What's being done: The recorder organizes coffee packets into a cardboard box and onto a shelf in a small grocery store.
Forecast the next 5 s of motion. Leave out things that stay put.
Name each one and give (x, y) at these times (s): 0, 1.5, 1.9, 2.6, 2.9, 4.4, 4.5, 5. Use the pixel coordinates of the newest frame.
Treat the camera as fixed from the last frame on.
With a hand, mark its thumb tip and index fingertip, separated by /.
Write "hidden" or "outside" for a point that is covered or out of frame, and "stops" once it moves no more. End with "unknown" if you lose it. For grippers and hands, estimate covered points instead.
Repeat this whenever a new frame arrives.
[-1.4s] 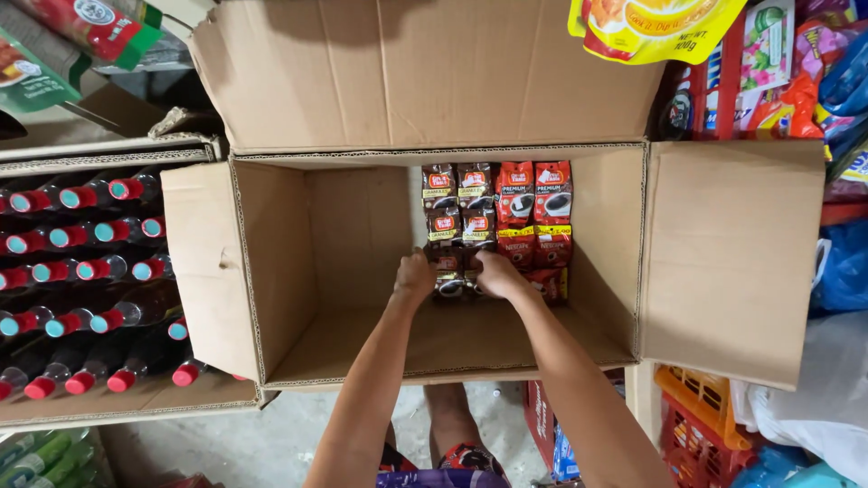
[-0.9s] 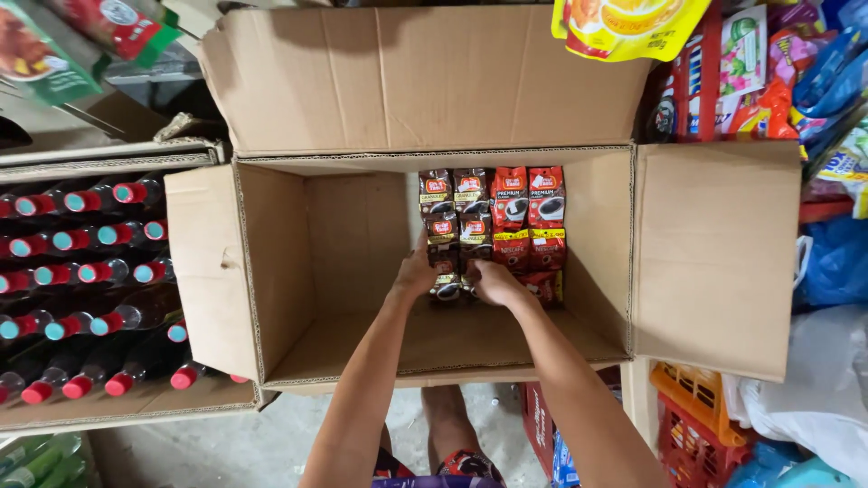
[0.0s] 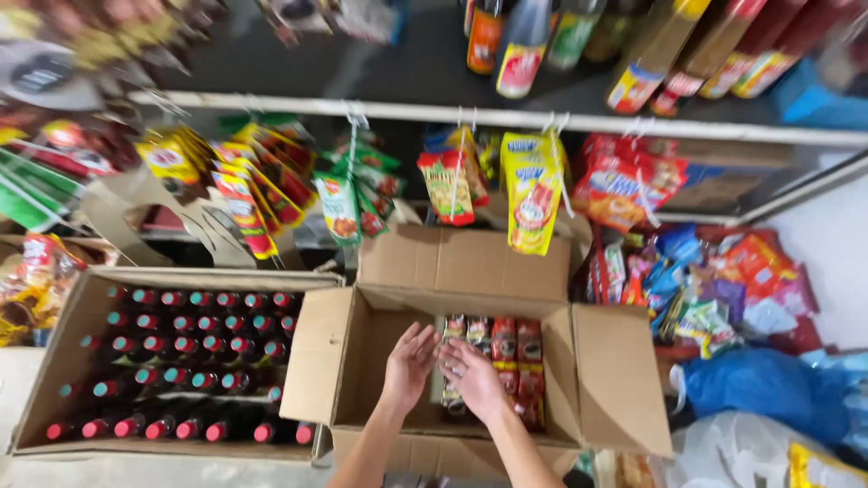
bunch of brown Great Taste coffee packets: hidden outside outside outside outside (438, 175) (447, 181) (416, 193)
left hand: (413, 339)/(417, 324) (295, 69)/(275, 16) (328, 12)/outside outside outside (423, 199)/(401, 163) (420, 202)/(396, 184) (400, 214)/(394, 208)
right hand: (466, 348)/(453, 342) (354, 77)/(342, 51) (337, 8)/outside outside outside (503, 110)/(481, 142) (504, 116)/(485, 156) (496, 156)/(485, 169)

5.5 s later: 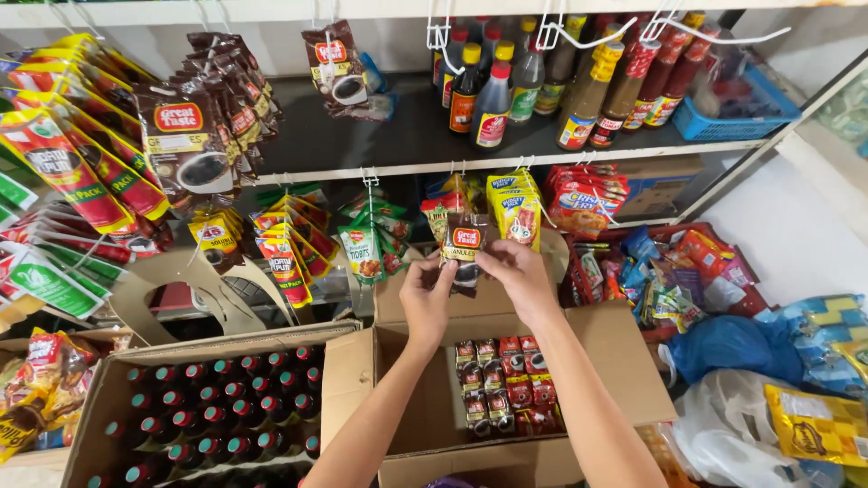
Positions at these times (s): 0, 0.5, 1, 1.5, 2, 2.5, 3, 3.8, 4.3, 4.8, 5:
bunch of brown Great Taste coffee packets: (464, 251) (462, 308) (452, 369) (444, 370) (441, 369) (441, 366) (443, 365) (439, 372) stops
left hand: (450, 265)/(444, 263) (452, 323)/(448, 328) (442, 379)/(438, 380) (436, 379)/(432, 379) (434, 382)/(431, 383) (432, 377)/(428, 376) (430, 382)/(427, 371) (423, 324)/(427, 308) (383, 265)/(394, 246) (336, 136)/(318, 100) (327, 101)/(317, 69)
right hand: (480, 257)/(480, 253) (474, 325)/(476, 314) (465, 385)/(465, 370) (458, 385)/(455, 373) (455, 384)/(451, 371) (460, 393)/(455, 369) (470, 393)/(459, 370) (439, 324)/(435, 313) (421, 256)/(412, 244) (405, 135)/(404, 100) (395, 105)/(397, 59)

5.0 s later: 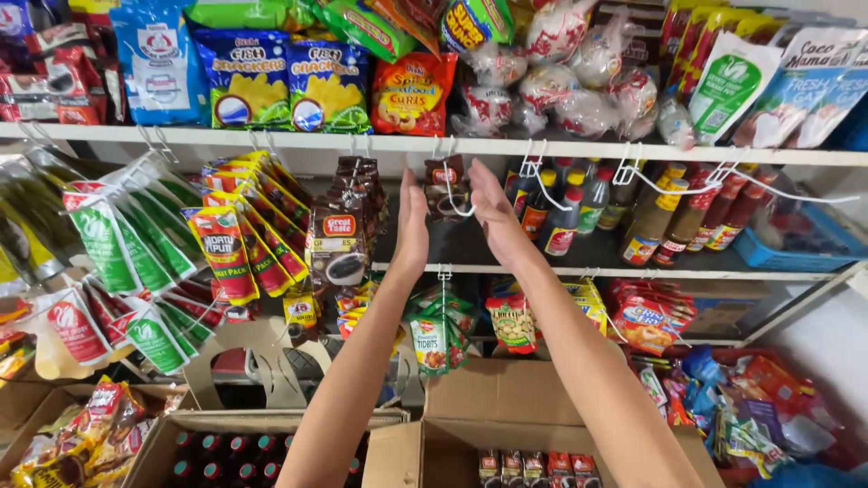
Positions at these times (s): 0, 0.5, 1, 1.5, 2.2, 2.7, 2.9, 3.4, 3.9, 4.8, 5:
bunch of brown Great Taste coffee packets: (446, 187) (447, 181) (448, 196) (442, 214) (445, 220) (452, 222) (458, 221) (512, 226) (567, 277) (539, 319) (532, 333)
left hand: (418, 187)/(408, 166) (437, 177)/(420, 161) (439, 194)/(420, 171) (405, 197)/(407, 178) (399, 215)/(404, 179) (412, 214)/(412, 175) (421, 216)/(418, 174) (496, 260)/(455, 187) (533, 292)/(507, 252) (517, 335)/(514, 315) (510, 349)/(503, 331)
right hand: (474, 193)/(475, 161) (464, 189)/(469, 151) (472, 189)/(467, 157) (498, 175)/(469, 161) (506, 193)/(480, 163) (514, 189)/(488, 160) (519, 192)/(493, 161) (533, 233)/(538, 183) (592, 259)/(585, 253) (557, 324)/(559, 312) (547, 341)/(547, 336)

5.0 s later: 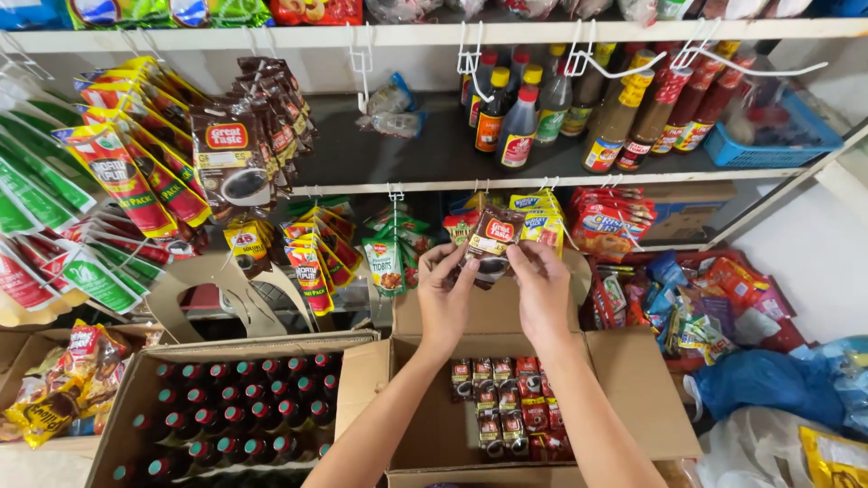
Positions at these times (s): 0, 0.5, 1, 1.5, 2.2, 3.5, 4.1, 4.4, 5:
bunch of brown Great Taste coffee packets: (492, 245) (478, 332) (473, 386) (463, 400) (460, 406) stops
left hand: (472, 262)/(465, 244) (464, 349)/(457, 343) (461, 396)/(455, 392) (456, 400)/(449, 395) (454, 408)/(448, 404) (448, 414)/(449, 414) (453, 413)/(449, 413) (449, 416)/(447, 419) (451, 418)/(445, 391)
right hand: (514, 251)/(514, 246) (493, 341)/(495, 334) (483, 389)/(488, 387) (474, 409)/(476, 401) (473, 421)/(471, 404) (479, 434)/(469, 405) (479, 433)/(469, 410) (472, 433)/(459, 405) (471, 434)/(458, 417)

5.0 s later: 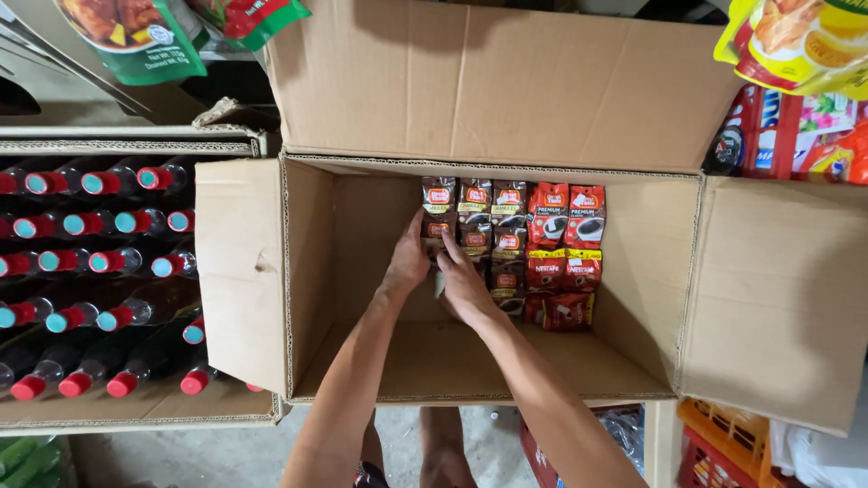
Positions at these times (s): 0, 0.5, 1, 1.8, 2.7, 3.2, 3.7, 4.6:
left hand: (424, 247)/(418, 206) (429, 246)/(419, 205) (428, 215)/(430, 185) unknown
right hand: (454, 276)/(436, 248) (457, 274)/(443, 236) (465, 210)/(453, 183) unknown

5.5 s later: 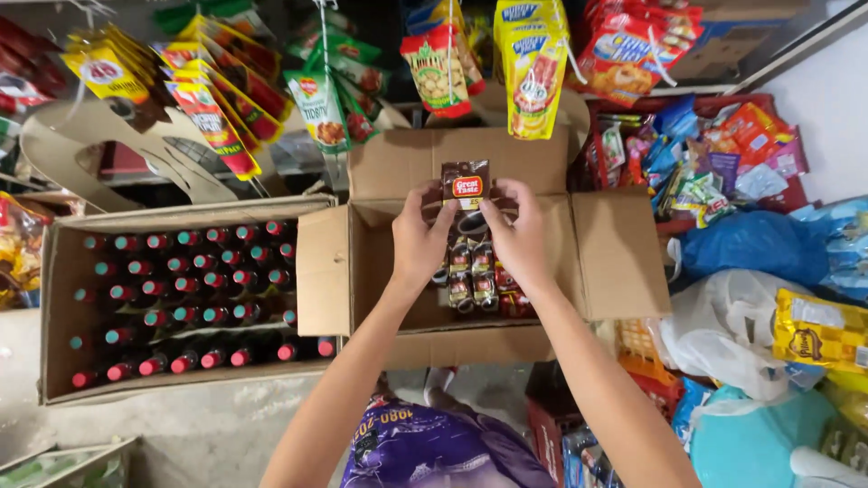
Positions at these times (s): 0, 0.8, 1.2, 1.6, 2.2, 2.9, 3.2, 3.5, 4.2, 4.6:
bunch of brown Great Taste coffee packets: (467, 198) (444, 281) (443, 303) stops
left hand: (454, 203)/(441, 185) (434, 276)/(428, 270) (433, 304)/(426, 298) (438, 310)/(426, 302) (434, 308)/(422, 301) (429, 264)/(424, 260) (420, 251)/(423, 246) (400, 250)/(409, 241) (266, 199)/(294, 178) outside
right hand: (484, 205)/(495, 185) (460, 282)/(457, 272) (464, 300)/(454, 297) (460, 298)/(459, 304) (462, 302)/(457, 303) (456, 266)/(451, 256) (458, 249)/(449, 242) (459, 244)/(443, 235) (358, 178)/(331, 172) outside

